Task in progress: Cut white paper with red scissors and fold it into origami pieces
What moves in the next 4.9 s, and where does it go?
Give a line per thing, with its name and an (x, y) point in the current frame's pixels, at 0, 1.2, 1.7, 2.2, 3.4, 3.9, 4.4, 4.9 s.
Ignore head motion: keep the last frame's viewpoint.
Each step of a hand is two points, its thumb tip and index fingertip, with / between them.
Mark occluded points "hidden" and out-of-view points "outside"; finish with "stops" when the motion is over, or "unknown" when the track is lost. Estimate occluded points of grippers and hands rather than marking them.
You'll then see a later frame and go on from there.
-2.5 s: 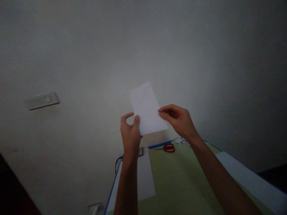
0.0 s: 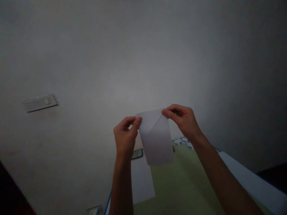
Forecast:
creased white paper sheet: (156, 137) (153, 140) (156, 138) (156, 138) (153, 119) (154, 117) (154, 117) (159, 122)
left hand: (141, 118)/(140, 121) (130, 115)/(133, 120) (130, 113)/(135, 124) (137, 117)/(139, 126) (141, 117)/(140, 126) (142, 116)/(141, 126) (143, 118)/(139, 128) (149, 123)/(147, 124)
right hand: (162, 111)/(164, 114) (157, 113)/(159, 116) (159, 109)/(161, 112) (161, 109)/(163, 112) (158, 114)/(170, 122) (158, 112)/(174, 121) (159, 113)/(169, 121) (158, 119)/(159, 114)

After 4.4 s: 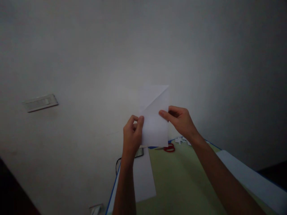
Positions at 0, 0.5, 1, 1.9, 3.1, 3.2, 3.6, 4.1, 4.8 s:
creased white paper sheet: (155, 116) (160, 122) (160, 128) (151, 121) (153, 125) (154, 125) (154, 125) (154, 125) (157, 121)
left hand: (144, 118)/(140, 128) (149, 122)/(148, 124) (151, 125)/(148, 126) (139, 115)/(141, 116) (141, 114)/(140, 117) (141, 115)/(140, 117) (142, 115)/(139, 118) (142, 115)/(139, 118) (145, 120)/(144, 116)
right hand: (159, 113)/(169, 121) (158, 119)/(159, 114) (164, 112)/(161, 110) (152, 133)/(150, 116) (160, 111)/(158, 109) (161, 111)/(158, 108) (161, 111)/(158, 108) (162, 110)/(158, 108) (167, 108)/(165, 107)

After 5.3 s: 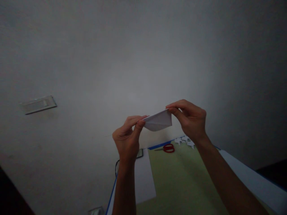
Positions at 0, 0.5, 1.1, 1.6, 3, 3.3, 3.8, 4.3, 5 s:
creased white paper sheet: (158, 121) (156, 121) (158, 125) (157, 130) (158, 129) (159, 129) (160, 131) (159, 128) (158, 129)
left hand: (144, 121)/(146, 119) (140, 117)/(143, 112) (146, 121)/(146, 118) (148, 122)/(149, 125) (151, 124)/(152, 123) (150, 121)/(152, 125) (148, 121)/(147, 119) (144, 121)/(144, 119) (144, 121)/(143, 120)
right hand: (168, 109)/(166, 109) (166, 105)/(163, 106) (167, 109)/(163, 110) (160, 115)/(157, 107) (162, 117)/(160, 118) (162, 116)/(160, 117) (162, 118)/(159, 118) (163, 115)/(164, 110) (164, 114)/(165, 113)

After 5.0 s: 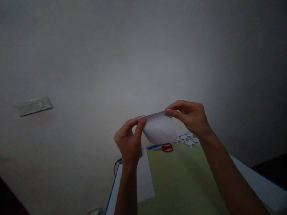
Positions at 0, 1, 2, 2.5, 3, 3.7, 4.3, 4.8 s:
left hand: (144, 120)/(143, 119) (137, 117)/(142, 120) (135, 116)/(138, 121) (134, 118)/(138, 127) (134, 116)/(137, 123) (134, 117)/(136, 120) (149, 123)/(148, 123) (142, 125)/(141, 127)
right hand: (165, 112)/(166, 111) (165, 112)/(166, 111) (162, 111)/(163, 112) (164, 110)/(165, 110) (164, 110)/(165, 110) (162, 112)/(163, 112) (161, 115)/(163, 116) (165, 113)/(166, 114)

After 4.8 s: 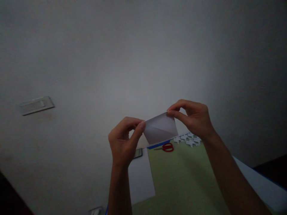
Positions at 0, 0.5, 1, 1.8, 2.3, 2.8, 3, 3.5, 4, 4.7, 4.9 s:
creased white paper sheet: (160, 128) (156, 128) (156, 128) (159, 120) (160, 129) (161, 131) (163, 133) (163, 129) (166, 124) stops
left hand: (144, 125)/(144, 126) (137, 116)/(138, 118) (136, 116)/(137, 118) (154, 121)/(151, 127) (161, 127)/(160, 128) (159, 123)/(160, 124) (157, 123)/(161, 124) (154, 125)/(157, 126) (150, 125)/(152, 126) (149, 125)/(152, 126) (148, 126)/(152, 129)
right hand: (167, 113)/(168, 114) (164, 112)/(166, 113) (163, 113)/(165, 113) (168, 107)/(167, 101) (159, 122)/(158, 123) (160, 120)/(158, 120) (159, 120)/(157, 121) (161, 117)/(157, 120) (165, 113)/(164, 114) (168, 111)/(167, 111) (168, 111)/(167, 112)

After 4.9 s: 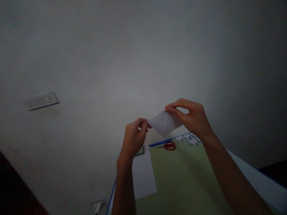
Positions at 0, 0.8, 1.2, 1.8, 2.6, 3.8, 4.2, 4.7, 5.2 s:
creased white paper sheet: (165, 122) (161, 127) (159, 130) (155, 129) (151, 127) (148, 113) (148, 114) (151, 115) (153, 114)
left hand: (147, 122)/(150, 126) (151, 121)/(150, 123) (157, 121)/(157, 123) (148, 120)/(148, 121) (142, 116)/(140, 117) (163, 121)/(129, 98) (161, 122)/(130, 99) (158, 123)/(131, 101) (142, 123)/(139, 104)
right hand: (167, 108)/(166, 109) (164, 113)/(163, 115) (160, 118)/(162, 120) (167, 118)/(168, 120) (168, 117)/(170, 118) (158, 110)/(157, 107) (158, 116)/(156, 107) (162, 112)/(161, 108) (170, 106)/(171, 94)

